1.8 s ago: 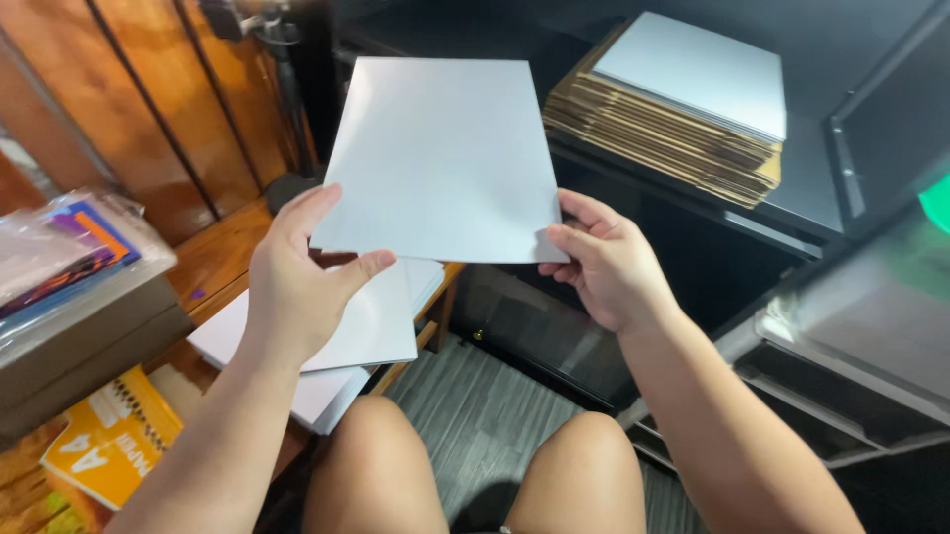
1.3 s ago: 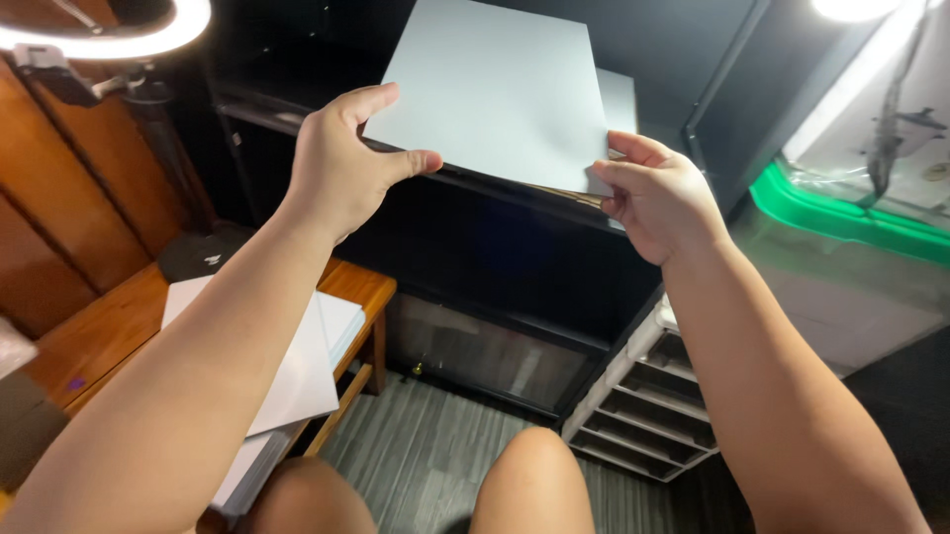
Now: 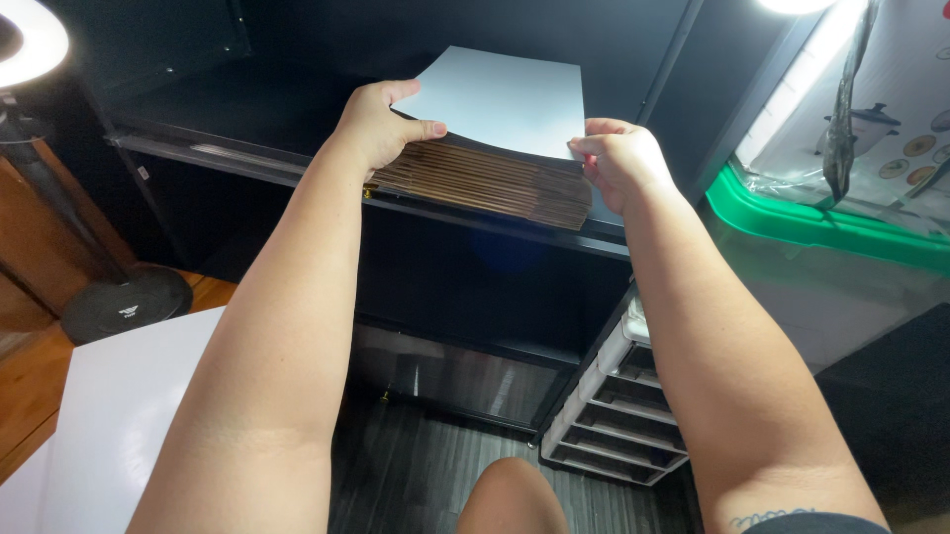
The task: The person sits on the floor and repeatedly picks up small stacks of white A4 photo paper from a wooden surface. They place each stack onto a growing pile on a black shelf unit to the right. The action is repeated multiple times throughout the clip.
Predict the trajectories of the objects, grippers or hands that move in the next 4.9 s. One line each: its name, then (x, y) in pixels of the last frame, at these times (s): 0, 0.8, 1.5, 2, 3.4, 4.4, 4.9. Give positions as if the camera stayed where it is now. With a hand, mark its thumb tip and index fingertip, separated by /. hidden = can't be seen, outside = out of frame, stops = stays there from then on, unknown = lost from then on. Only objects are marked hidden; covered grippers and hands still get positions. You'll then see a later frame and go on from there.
left hand: (446, 131)/(415, 83) (449, 136)/(411, 95) (447, 135)/(410, 99) (447, 133)/(411, 99) outside outside outside/(70, 524)
right hand: (572, 144)/(581, 126) (568, 142)/(583, 125) (569, 144)/(583, 131) (571, 145)/(605, 150) (321, 385)/(318, 378) (227, 505)/(235, 446) (224, 504)/(231, 451)

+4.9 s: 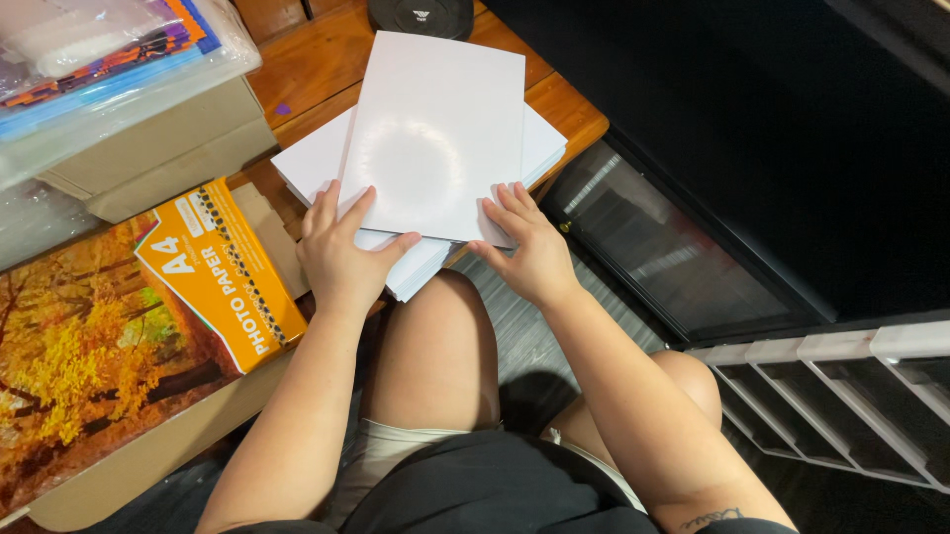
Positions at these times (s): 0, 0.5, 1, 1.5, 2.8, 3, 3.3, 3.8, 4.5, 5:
left hand: (415, 240)/(366, 193) (414, 238)/(369, 193) (414, 239)/(370, 195) (415, 238)/(370, 195) (419, 235)/(369, 195) (413, 229)/(360, 193) (410, 223)/(355, 191) (393, 198)/(312, 172) (384, 216)/(338, 178) (394, 228)/(343, 177)
right hand: (469, 245)/(485, 203) (469, 244)/(485, 205) (468, 248)/(485, 210) (468, 246)/(487, 211) (470, 241)/(491, 212) (472, 237)/(489, 212) (478, 234)/(514, 198) (511, 208)/(536, 189) (504, 216)/(517, 203) (507, 215)/(515, 193)

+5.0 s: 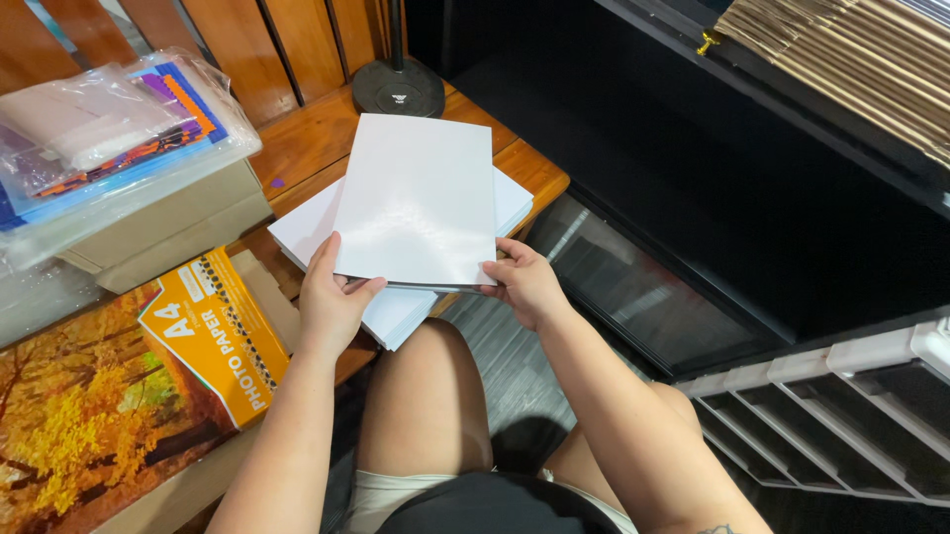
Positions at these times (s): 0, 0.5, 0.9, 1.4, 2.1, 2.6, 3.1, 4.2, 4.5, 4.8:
thin stack of white photo paper: (419, 197) (433, 182) (527, 80) outside outside outside outside outside outside outside
left hand: (381, 280)/(334, 238) (388, 263)/(338, 217) (458, 206)/(392, 136) outside outside outside outside outside outside (741, 189)/(742, 153)
right hand: (484, 263)/(490, 243) (505, 248)/(511, 222) (634, 187)/(642, 144) outside outside outside outside outside outside (903, 122)/(926, 100)

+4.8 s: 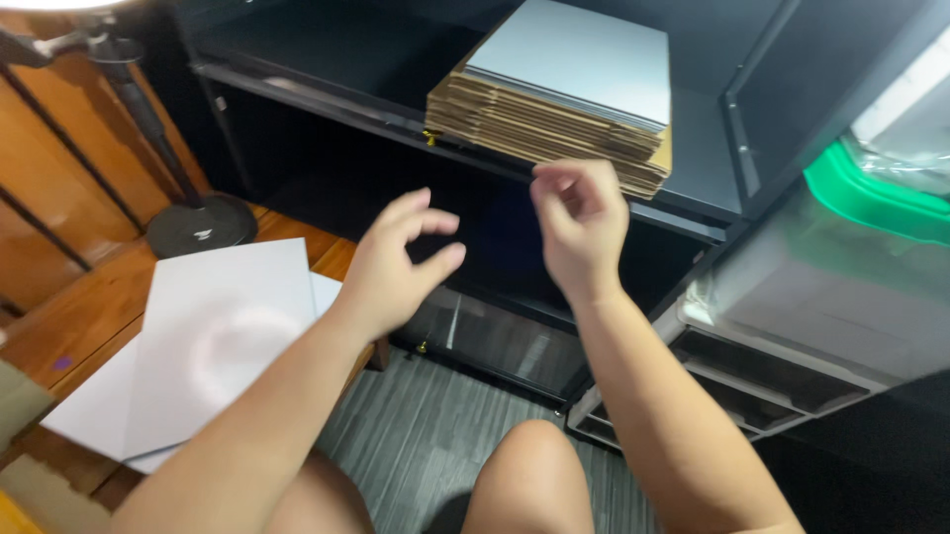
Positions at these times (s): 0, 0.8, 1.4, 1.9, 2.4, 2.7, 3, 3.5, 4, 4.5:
thin stack of white photo paper: (226, 338) (226, 338) (226, 338) (226, 338) (226, 338) (204, 335) (206, 333) (204, 331) (204, 328) (210, 333)
left hand: (458, 254)/(452, 225) (216, 433)/(124, 409) (216, 430)/(120, 415) (215, 431)/(118, 424) (218, 433)/(122, 425) (216, 432)/(122, 424) (215, 432)/(120, 425) (207, 433)/(119, 425) (190, 419)/(106, 411) (219, 429)/(111, 410)
right hand: (539, 179)/(539, 164) (297, 405)/(297, 363) (287, 415)/(299, 362) (286, 414)/(300, 364) (288, 415)/(327, 353) (298, 407)/(324, 359) (313, 388)/(318, 356) (311, 357)/(323, 340) (309, 361)/(320, 339) (317, 372)/(324, 347)

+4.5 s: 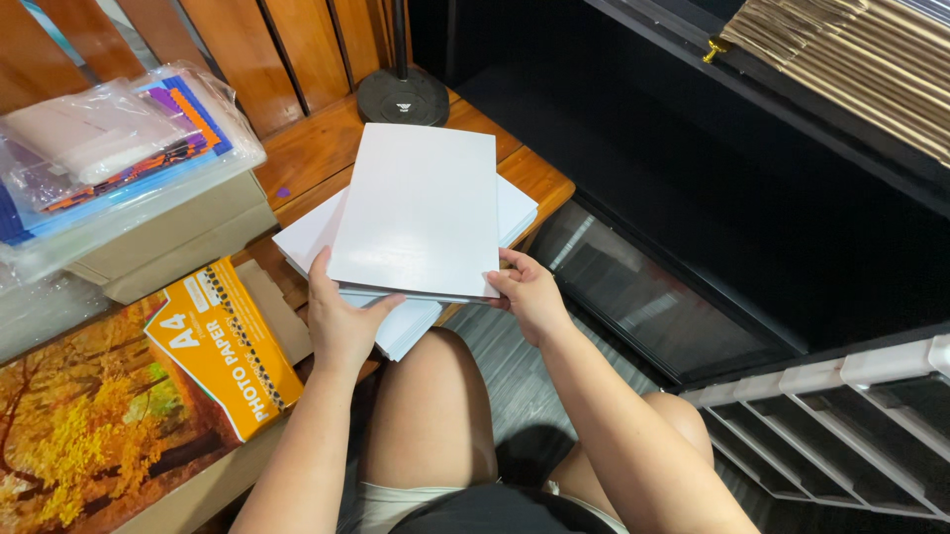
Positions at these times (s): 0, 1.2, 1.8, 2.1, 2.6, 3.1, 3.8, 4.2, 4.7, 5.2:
thin stack of white photo paper: (420, 208) (432, 208) (433, 209) (434, 206) (434, 204) (470, 145) outside outside outside outside
left hand: (403, 297)/(325, 251) (379, 301)/(354, 271) (378, 302)/(357, 273) (411, 300)/(374, 261) (404, 292)/(363, 253) (416, 249)/(369, 188) (731, 6)/outside outside outside outside
right hand: (489, 274)/(495, 252) (507, 270)/(513, 251) (517, 262)/(510, 259) (512, 263)/(507, 258) (511, 259)/(510, 240) (568, 225)/(573, 199) outside outside outside outside

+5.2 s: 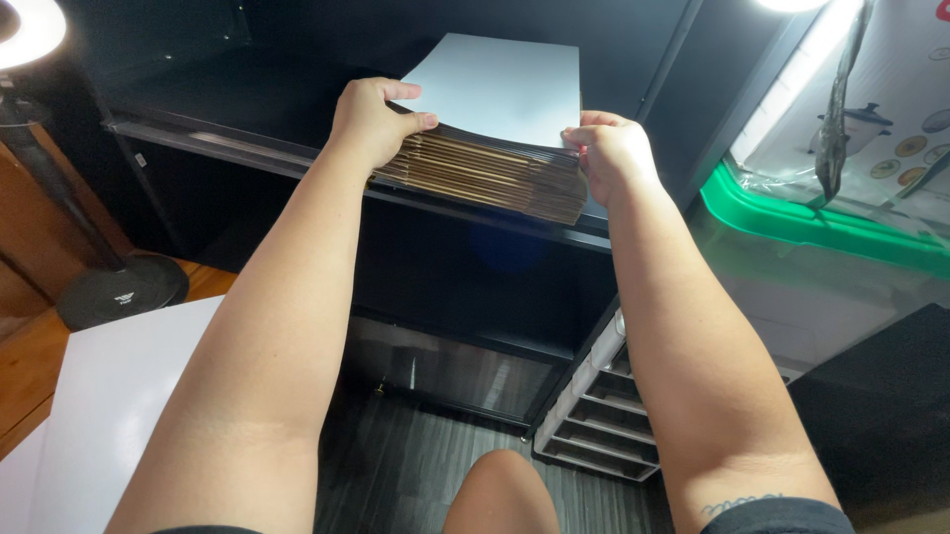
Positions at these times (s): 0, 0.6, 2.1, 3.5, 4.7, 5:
left hand: (437, 121)/(418, 92) (442, 124)/(418, 100) (428, 249)/(417, 236) (119, 533)/outside (131, 521)/(53, 510) (130, 524)/(55, 509)
right hand: (565, 134)/(566, 120) (565, 139)/(567, 124) (575, 218)/(577, 196) (224, 491)/(227, 433) (224, 485)/(233, 434) (225, 482)/(234, 437)

